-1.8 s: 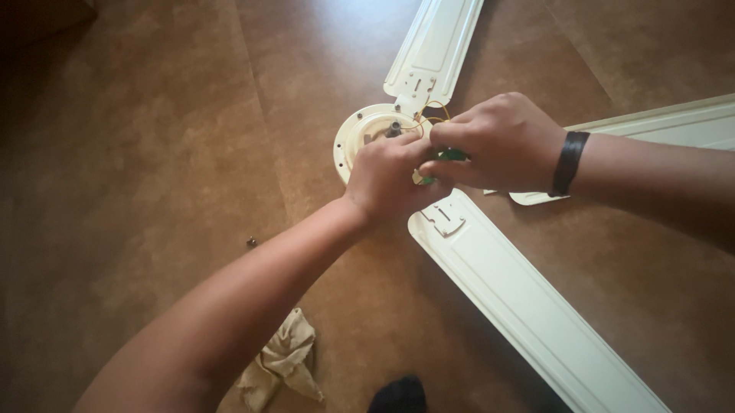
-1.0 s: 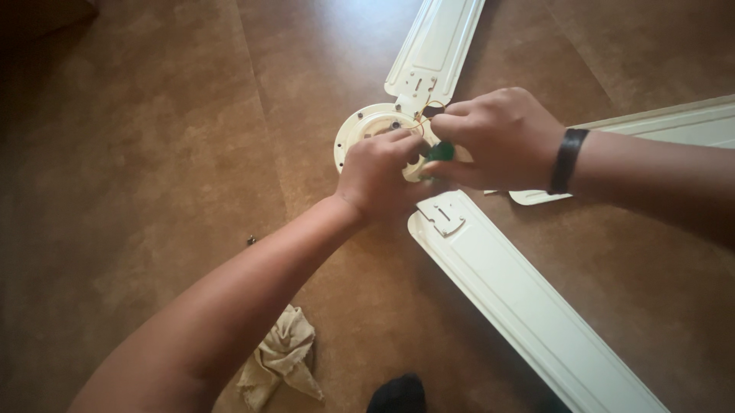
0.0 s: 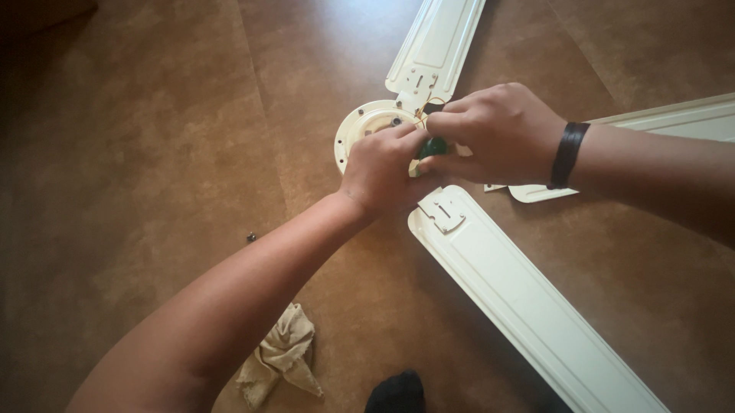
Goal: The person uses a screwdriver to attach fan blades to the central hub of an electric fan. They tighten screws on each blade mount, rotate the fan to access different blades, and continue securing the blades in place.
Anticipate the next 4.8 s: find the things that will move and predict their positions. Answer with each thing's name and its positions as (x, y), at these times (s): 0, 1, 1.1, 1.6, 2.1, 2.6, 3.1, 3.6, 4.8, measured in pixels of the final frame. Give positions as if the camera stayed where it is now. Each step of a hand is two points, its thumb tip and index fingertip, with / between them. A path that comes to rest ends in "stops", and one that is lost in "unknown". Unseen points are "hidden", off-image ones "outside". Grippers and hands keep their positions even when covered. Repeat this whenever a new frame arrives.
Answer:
left hand: (446, 176)/(433, 146) (445, 171)/(431, 146) (445, 171)/(430, 150) (440, 158)/(432, 142) (444, 160)/(429, 152) (447, 176)/(431, 155) (440, 178)/(419, 166) (435, 167)/(413, 158) (427, 173)/(413, 149)
right hand: (426, 169)/(453, 142) (434, 168)/(447, 143) (433, 167)/(446, 143) (448, 150)/(420, 139) (437, 167)/(441, 140) (430, 176)/(462, 143) (430, 184)/(443, 145) (429, 167)/(433, 140) (405, 173)/(433, 141)

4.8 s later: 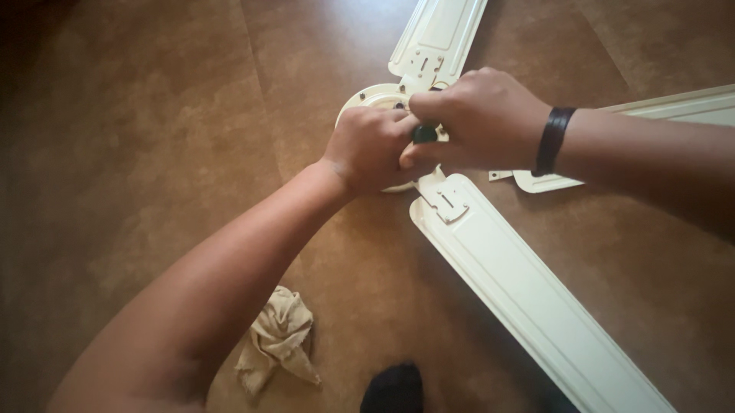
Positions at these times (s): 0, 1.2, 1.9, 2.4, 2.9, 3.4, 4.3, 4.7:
green-handled screwdriver: (424, 135) (418, 132) (410, 148) (410, 139) (421, 136) (423, 129) (417, 139) (421, 136)
right hand: (410, 159)/(440, 126) (414, 148)/(420, 119) (435, 150)/(396, 120) (408, 159)/(423, 131) (408, 154)/(428, 131) (400, 162)/(433, 129) (434, 145)/(407, 131) (422, 158)/(430, 128)

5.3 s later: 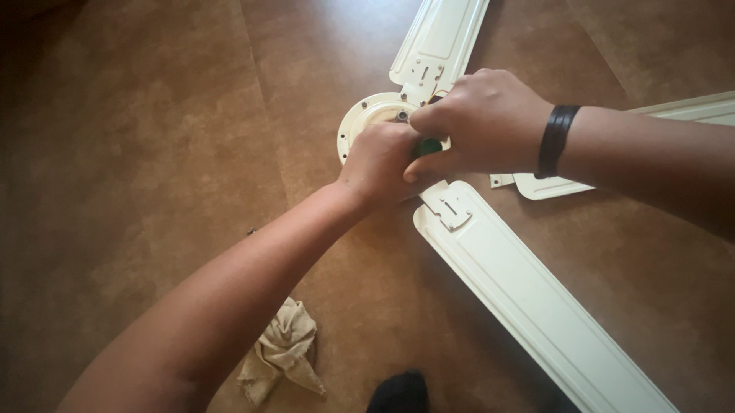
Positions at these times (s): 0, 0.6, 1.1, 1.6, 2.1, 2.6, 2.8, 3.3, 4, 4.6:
green-handled screwdriver: (428, 147) (418, 155) (412, 146) (410, 144) (412, 135) (428, 138) (428, 141) (419, 138) (425, 138) (434, 148)
left hand: (442, 171)/(435, 151) (440, 159)/(431, 144) (434, 153)/(422, 134) (436, 154)/(422, 134) (437, 152)/(419, 141) (437, 160)/(426, 139) (437, 163)/(429, 137) (434, 154)/(416, 139) (439, 161)/(426, 148) (438, 167)/(431, 151)
right hand: (417, 176)/(440, 141) (413, 150)/(428, 130) (437, 141)/(412, 132) (430, 149)/(417, 132) (427, 144)/(432, 123) (419, 157)/(449, 133) (416, 161)/(446, 138) (429, 153)/(441, 120) (428, 152)/(428, 133) (421, 156)/(450, 131)

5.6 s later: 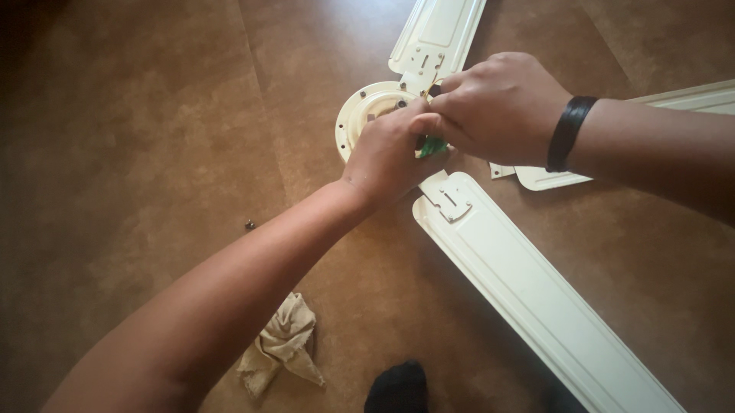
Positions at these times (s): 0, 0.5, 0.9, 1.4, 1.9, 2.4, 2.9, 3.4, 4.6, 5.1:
green-handled screwdriver: (432, 146) (430, 141) (431, 132) (426, 126) (436, 128) (440, 128) (432, 128) (424, 138) (412, 135) (416, 130)
left hand: (449, 152)/(436, 122) (445, 149)/(428, 120) (437, 140)/(427, 121) (438, 137)/(428, 118) (429, 147)/(416, 139) (440, 158)/(419, 145) (442, 152)/(415, 141) (441, 150)/(424, 137) (431, 151)/(417, 133) (433, 153)/(422, 137)
right hand: (423, 125)/(447, 123) (423, 120)/(452, 120) (425, 120)/(441, 107) (445, 133)/(425, 110) (436, 147)/(458, 110) (426, 157)/(454, 114) (408, 155)/(452, 123) (412, 120)/(449, 120) (419, 134)/(423, 117) (412, 135)/(429, 108)

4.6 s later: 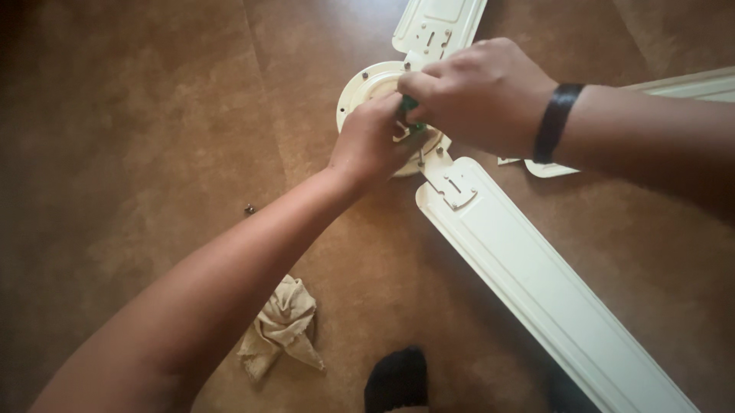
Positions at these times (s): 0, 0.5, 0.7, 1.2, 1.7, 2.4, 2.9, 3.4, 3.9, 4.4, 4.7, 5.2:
green-handled screwdriver: (411, 116) (416, 110) (418, 107) (419, 106) (435, 119) (421, 123) (431, 116) (436, 133) (454, 147) (430, 157) (426, 160) (455, 156)
left hand: (431, 133)/(417, 114) (433, 134)/(422, 118) (433, 133)/(423, 117) (437, 132)/(426, 117) (441, 137)/(440, 113) (433, 143)/(434, 123) (434, 144)/(428, 129) (449, 141)/(447, 122) (392, 116)/(356, 83) (370, 118)/(341, 112) (373, 120)/(356, 123) (375, 114)/(350, 116)
right hand: (418, 114)/(423, 97) (412, 115)/(429, 87) (403, 120)/(434, 86) (403, 119)/(437, 94) (453, 121)/(449, 101) (414, 139)/(440, 113) (406, 136)/(460, 121) (463, 133)/(429, 121) (506, 136)/(491, 142) (459, 156)/(477, 167) (446, 147)/(464, 158) (462, 140)/(472, 160)

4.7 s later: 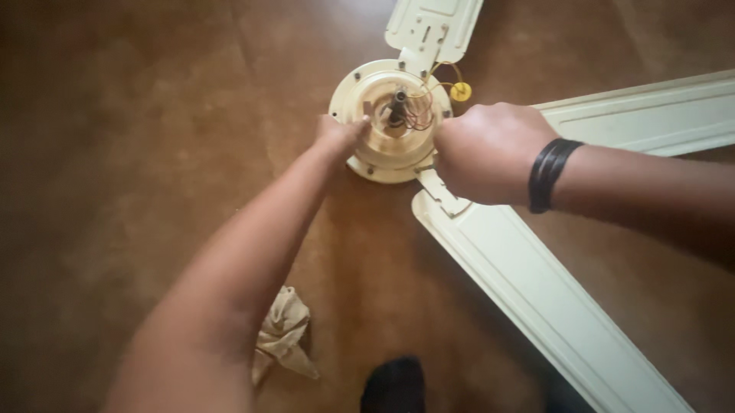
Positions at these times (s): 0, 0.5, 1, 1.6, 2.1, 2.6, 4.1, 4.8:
green-handled screwdriver: (430, 168) (459, 163) (464, 165) (470, 166) (431, 161) (415, 162) (446, 162) (436, 157)
left hand: (369, 120)/(351, 123) (370, 115)/(345, 116) (374, 117)/(332, 115) (383, 108)/(349, 112) (387, 113)/(350, 120) (383, 114)/(347, 118) (383, 114)/(344, 123) (385, 111)/(339, 118)
right hand: (451, 155)/(468, 165) (467, 148)/(475, 167) (478, 162)/(472, 156) (513, 174)/(460, 158) (457, 165)/(462, 159) (451, 179)/(461, 181) (471, 162)/(457, 133) (478, 156)/(481, 154)

